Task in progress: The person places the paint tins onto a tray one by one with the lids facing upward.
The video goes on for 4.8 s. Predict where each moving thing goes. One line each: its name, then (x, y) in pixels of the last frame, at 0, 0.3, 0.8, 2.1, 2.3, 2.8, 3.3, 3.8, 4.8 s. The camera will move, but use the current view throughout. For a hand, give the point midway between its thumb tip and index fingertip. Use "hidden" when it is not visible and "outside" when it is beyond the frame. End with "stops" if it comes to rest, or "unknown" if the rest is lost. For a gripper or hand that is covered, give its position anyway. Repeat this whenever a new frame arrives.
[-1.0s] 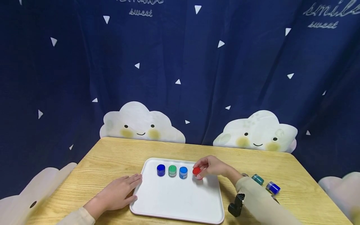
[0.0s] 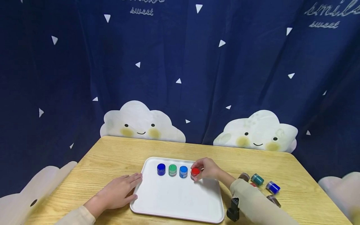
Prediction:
brown paint tin: (244, 178) (244, 178) (244, 178) (244, 178) (244, 178) (243, 179) (237, 176) stops
right hand: (195, 174) (195, 175) (194, 175) (239, 174) (242, 175) (244, 176) (236, 172) (233, 174) (232, 176)

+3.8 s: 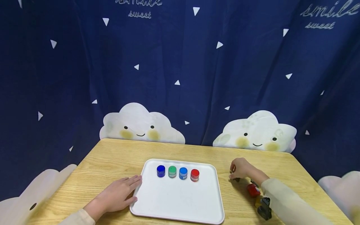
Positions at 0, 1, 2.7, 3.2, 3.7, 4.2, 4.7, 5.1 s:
brown paint tin: (235, 177) (234, 176) (216, 171) (208, 174) (205, 177) stops
right hand: (232, 175) (231, 177) (214, 170) (208, 172) (206, 175) (207, 176) (217, 173) (236, 177)

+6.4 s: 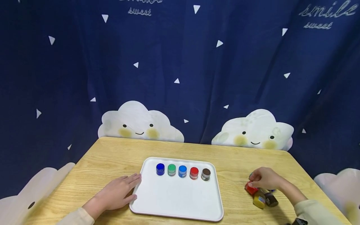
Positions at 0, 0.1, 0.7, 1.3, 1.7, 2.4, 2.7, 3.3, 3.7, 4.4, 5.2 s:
red paint tin: (251, 188) (251, 188) (250, 190) (250, 190) (247, 188) (230, 184) (222, 183) (213, 183) (204, 183) (183, 184) (165, 180)
right hand: (251, 183) (250, 184) (247, 188) (247, 189) (245, 187) (227, 184) (220, 183) (211, 183) (203, 183) (183, 184) (165, 181)

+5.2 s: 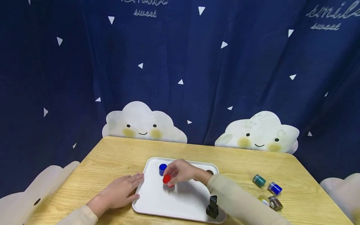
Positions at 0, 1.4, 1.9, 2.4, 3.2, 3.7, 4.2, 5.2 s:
red paint tin: (168, 181) (161, 179) stops
yellow paint tin: (264, 201) (264, 201) (264, 201) (264, 201) (264, 201) (262, 202) (258, 202) (256, 202)
right hand: (168, 181) (167, 175) (195, 172) (223, 180) (257, 192) (263, 195) (256, 195) (251, 199)

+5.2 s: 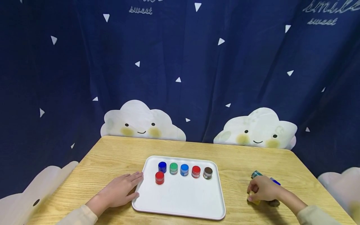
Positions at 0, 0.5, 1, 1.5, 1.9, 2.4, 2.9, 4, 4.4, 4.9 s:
yellow paint tin: (254, 198) (246, 194) (235, 190) (224, 185) (216, 184) (204, 182) (187, 180) (171, 180) stops
right hand: (250, 196) (244, 193) (232, 189) (222, 185) (215, 183) (202, 182) (187, 179) (173, 179) (173, 179) (180, 174)

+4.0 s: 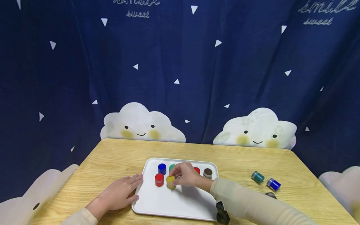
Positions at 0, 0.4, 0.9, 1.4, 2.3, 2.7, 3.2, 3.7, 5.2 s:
brown paint tin: (271, 196) (271, 196) (271, 196) (271, 196) (271, 196) (271, 196) (268, 198) (265, 200) (243, 191)
right hand: (173, 181) (173, 181) (180, 175) (206, 178) (258, 186) (272, 192) unknown

